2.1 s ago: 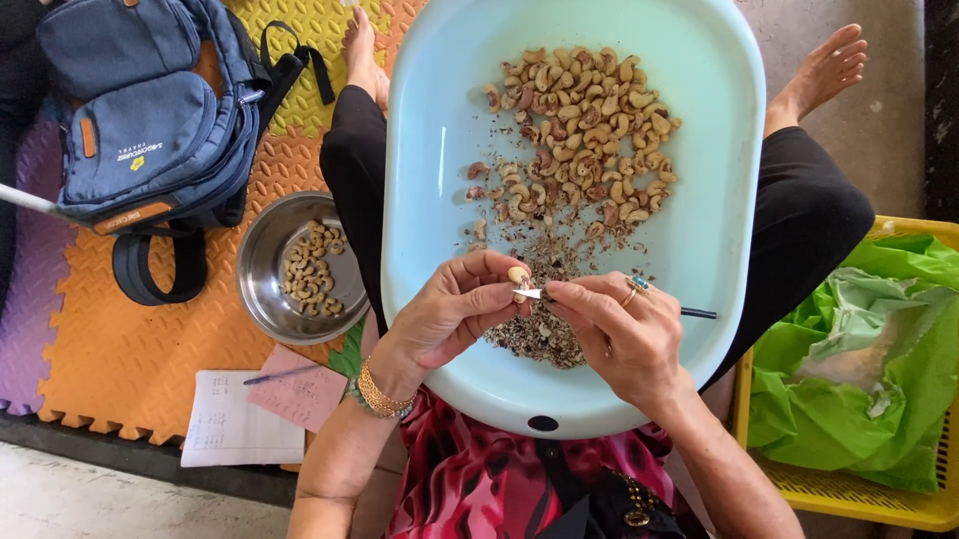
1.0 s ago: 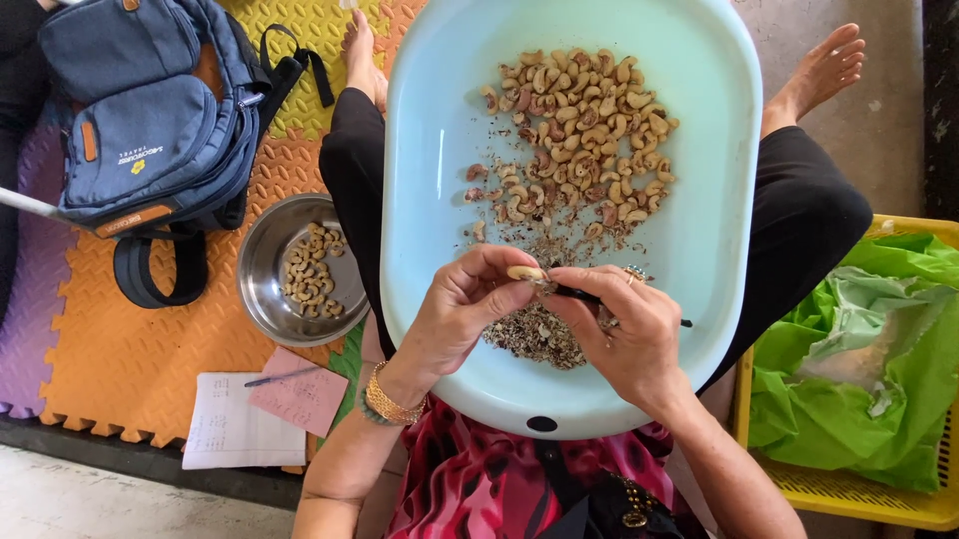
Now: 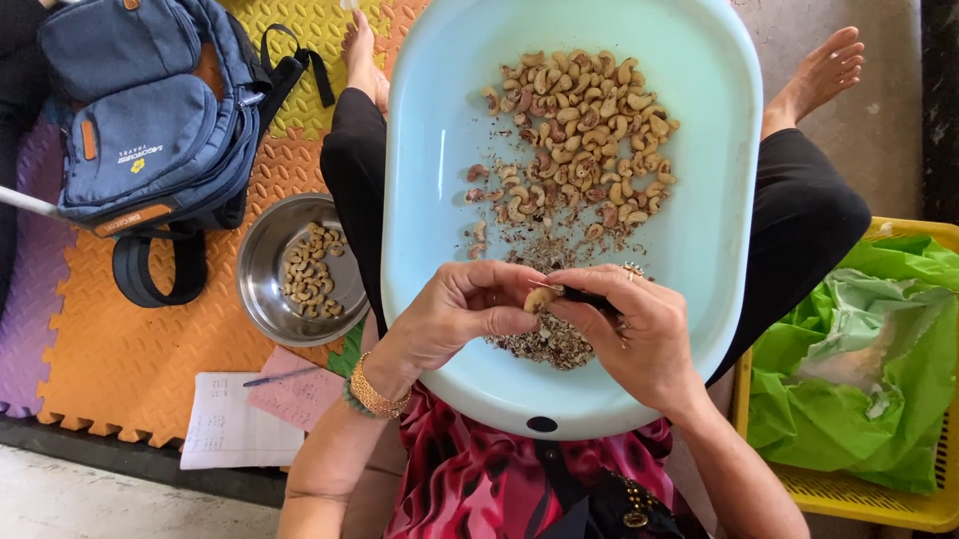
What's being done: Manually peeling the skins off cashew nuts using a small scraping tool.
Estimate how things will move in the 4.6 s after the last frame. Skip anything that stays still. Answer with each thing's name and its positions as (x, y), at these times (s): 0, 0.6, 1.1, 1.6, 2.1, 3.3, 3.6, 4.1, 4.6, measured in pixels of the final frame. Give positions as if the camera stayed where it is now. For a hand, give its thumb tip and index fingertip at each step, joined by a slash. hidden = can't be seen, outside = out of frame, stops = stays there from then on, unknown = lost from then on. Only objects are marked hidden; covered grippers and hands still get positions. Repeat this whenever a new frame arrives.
small black-handled scraping knife: (599, 302) (597, 306) (598, 302) (598, 295) (615, 309) (609, 311) (613, 311) (623, 305) (608, 311)
cashew nut: (538, 298) (533, 293) (540, 287) (536, 283) (528, 275) (525, 272) (524, 272) (525, 282) (516, 271)
left hand: (530, 324)/(537, 283) (534, 321)/(533, 279) (533, 317)/(532, 277) (524, 313)/(524, 274) (518, 305)/(513, 266) (515, 300)/(509, 265) (515, 301)/(508, 266) (517, 306)/(515, 275) (508, 298)/(500, 265)
right hand: (556, 298)/(551, 281) (548, 298)/(548, 279) (558, 289)/(556, 276) (583, 285)/(562, 267) (567, 302)/(549, 279) (566, 297)/(550, 282) (568, 295)/(549, 281) (575, 273)/(558, 264) (558, 299)/(542, 279)

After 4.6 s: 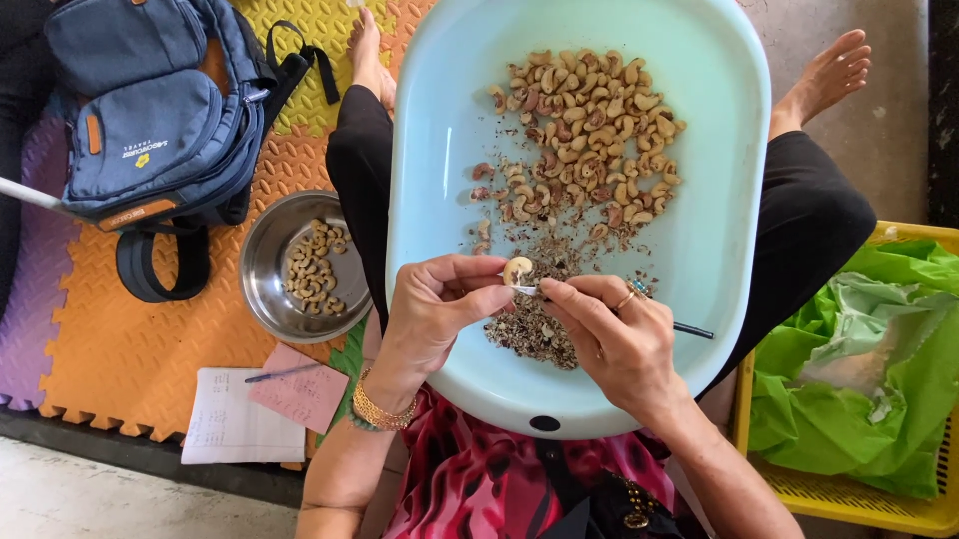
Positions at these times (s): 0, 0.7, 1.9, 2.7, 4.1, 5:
left hand: (509, 296)/(502, 263) (512, 301)/(504, 263) (506, 297)/(501, 268) (516, 296)/(506, 264) (529, 300)/(524, 275) (519, 295)/(510, 270)
right hand: (560, 297)/(543, 277) (562, 298)/(546, 279) (566, 292)/(541, 276) (559, 290)/(547, 276) (558, 277)/(550, 269) (569, 281)/(551, 267)

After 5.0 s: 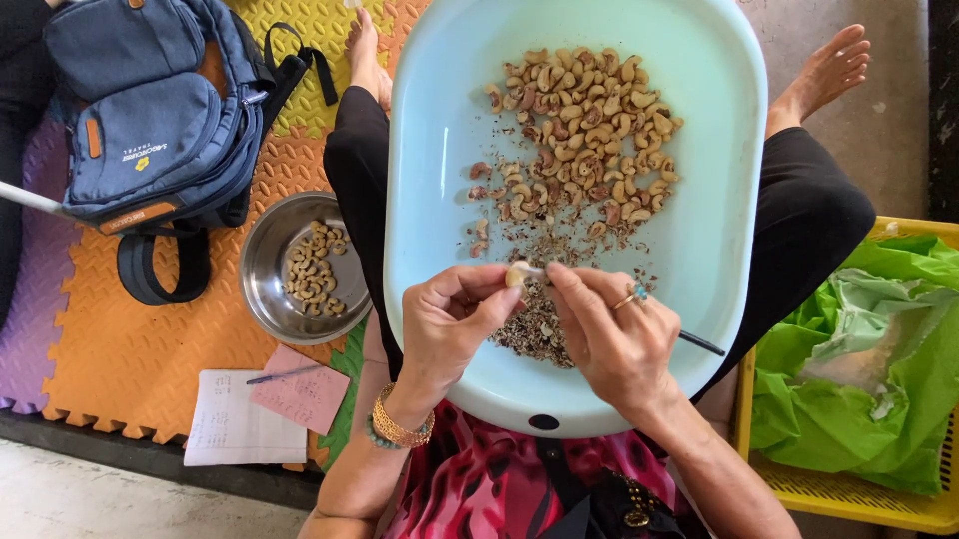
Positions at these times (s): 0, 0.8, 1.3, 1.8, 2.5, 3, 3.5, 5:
small black-handled scraping knife: (617, 308) (609, 306) (624, 308) (612, 305) (647, 294) (645, 297) (643, 294) (648, 285)
cashew nut: (517, 275) (515, 274) (516, 275) (513, 283) (312, 251) hidden hidden hidden
left hand: (518, 296)/(509, 271) (501, 288)/(507, 272) (502, 287)/(510, 272) (495, 288)/(516, 272) (306, 261)/(302, 252) (455, 213)/(460, 193) (520, 183)/(527, 186) (546, 239)/(558, 230)
right hand: (568, 282)/(549, 268) (557, 290)/(548, 275) (566, 281)/(547, 270) (575, 289)/(559, 270) (630, 280)/(621, 263) (625, 277)/(617, 260) (618, 274)/(611, 257) (630, 266)/(618, 249)

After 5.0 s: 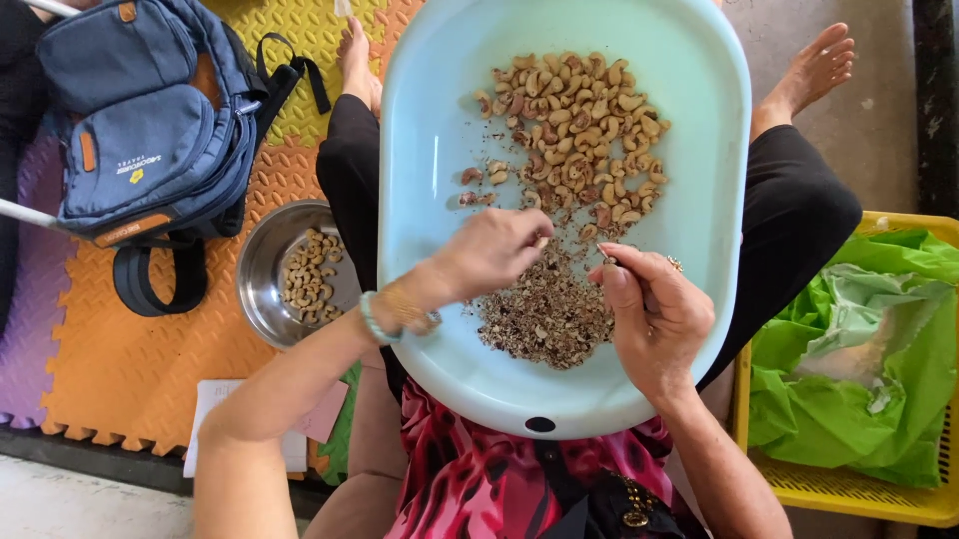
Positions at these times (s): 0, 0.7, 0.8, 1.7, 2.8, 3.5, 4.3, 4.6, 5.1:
small black-handled scraping knife: (635, 284) (597, 291) (598, 291) (596, 296) (602, 305) stops
cashew nut: hidden (542, 266) (546, 269) (541, 290) (518, 284) (512, 283) (505, 277) stops
left hand: (537, 242)/(549, 232) (534, 279)/(538, 255) (538, 276)/(542, 257) (534, 320)/(545, 279) (518, 308)/(522, 276) (515, 309)/(514, 276) (512, 301)/(508, 264) (509, 308)/(504, 270) (501, 302)/(501, 267)
right hand: (618, 266)/(606, 250) (559, 281)/(562, 266) (560, 281)/(565, 268) (559, 287)/(562, 276) (550, 297)/(540, 282) (560, 287)/(544, 272) (548, 295)/(538, 281) (549, 292)/(539, 277) (557, 286)/(547, 272)

